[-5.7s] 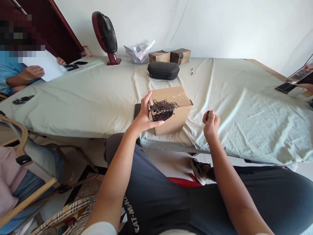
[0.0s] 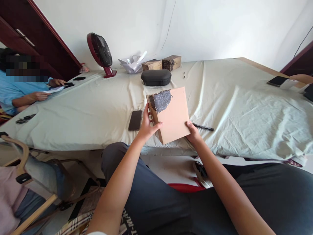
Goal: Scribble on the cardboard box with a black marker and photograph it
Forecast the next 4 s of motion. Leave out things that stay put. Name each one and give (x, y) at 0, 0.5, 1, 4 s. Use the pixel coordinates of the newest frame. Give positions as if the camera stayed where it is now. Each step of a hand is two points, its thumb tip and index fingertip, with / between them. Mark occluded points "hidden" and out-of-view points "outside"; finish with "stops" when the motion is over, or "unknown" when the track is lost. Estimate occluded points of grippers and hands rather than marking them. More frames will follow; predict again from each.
cardboard box with black scribbles: (169, 115) (169, 115) (170, 116) (186, 125)
right hand: (185, 122)/(178, 117) (186, 122)/(178, 117) (187, 121)/(179, 116) (228, 111)/(195, 103)

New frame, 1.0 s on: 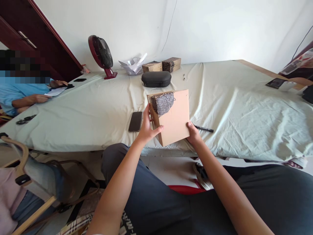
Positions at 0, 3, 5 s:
cardboard box with black scribbles: (170, 117) (186, 126) (183, 113)
right hand: (187, 123)/(179, 117) (227, 112)/(195, 105) (184, 133)/(182, 116)

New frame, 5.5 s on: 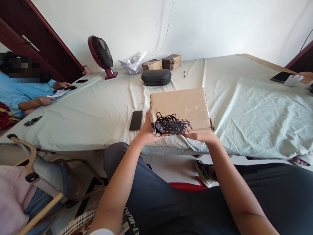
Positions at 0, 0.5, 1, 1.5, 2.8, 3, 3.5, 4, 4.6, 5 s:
cardboard box with black scribbles: (179, 111) (176, 110) (172, 118) (169, 119) (169, 119) (169, 119) (170, 119) (173, 118) (164, 108) (162, 111)
black marker: (213, 129) (213, 129) (213, 129) (213, 129) (213, 129) (197, 127) (203, 113) (213, 119) (164, 143) (154, 142)

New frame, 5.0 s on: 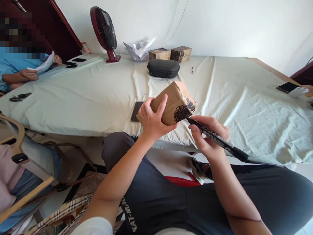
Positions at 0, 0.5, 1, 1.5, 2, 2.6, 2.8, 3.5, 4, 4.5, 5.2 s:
cardboard box with black scribbles: (171, 104) (171, 106) (171, 106) (171, 106) (171, 106) (170, 105) (170, 105) (166, 100) stops
black marker: (217, 138) (206, 134) (204, 134) (204, 131) (202, 132) (202, 133) (200, 131) (224, 110) (207, 123) (201, 122) (201, 117)
left hand: (177, 121)/(164, 95) (179, 122)/(168, 98) (180, 123)/(168, 98) (178, 123)/(169, 98) (178, 123)/(168, 97) (178, 123)/(167, 97) (177, 123)/(167, 97) (167, 113)/(146, 90) stops
right hand: (191, 125)/(190, 120) (190, 127)/(188, 119) (194, 128)/(185, 121) (195, 126)/(190, 118) (191, 127)/(187, 119) (193, 128)/(187, 121) (191, 128)/(188, 116) (219, 109)/(227, 109) (209, 126)/(204, 124) (205, 126)/(201, 123) (195, 115)/(192, 112)

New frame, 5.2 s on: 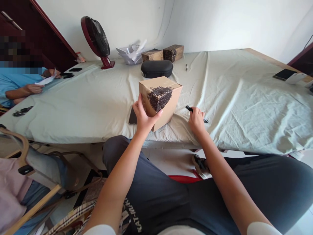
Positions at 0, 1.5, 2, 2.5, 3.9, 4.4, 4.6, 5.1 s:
cardboard box with black scribbles: (159, 102) (161, 102) (169, 105) hidden (168, 106) (169, 104) stops
black marker: (196, 114) (203, 119) stops
black smartphone: (133, 116) (133, 116) (133, 116) (138, 111) (148, 108) (136, 106) (137, 113) (139, 113)
left hand: (162, 112)/(140, 94) (162, 112)/(142, 95) (159, 113)/(147, 94) (145, 114)/(134, 110) (158, 113)/(143, 104) (146, 108)/(132, 104) (144, 114)/(133, 111) (145, 114)/(134, 110)
right hand: (191, 112)/(188, 109) (188, 116)/(187, 119) (178, 125)/(179, 106) unknown

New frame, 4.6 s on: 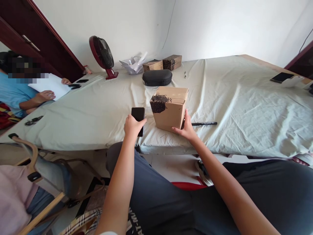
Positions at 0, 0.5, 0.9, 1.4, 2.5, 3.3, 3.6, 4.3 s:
left hand: (145, 120)/(134, 117) (146, 120)/(136, 117) (147, 119)/(139, 117) (141, 112)/(133, 110) (148, 111)/(144, 108) (112, 108)/(103, 115) (113, 107)/(105, 111) (147, 119)/(136, 113)
right hand: (171, 129)/(186, 108) (172, 129)/(186, 108) (171, 129)/(186, 108) (172, 129)/(186, 108) (181, 122)/(180, 109) stops

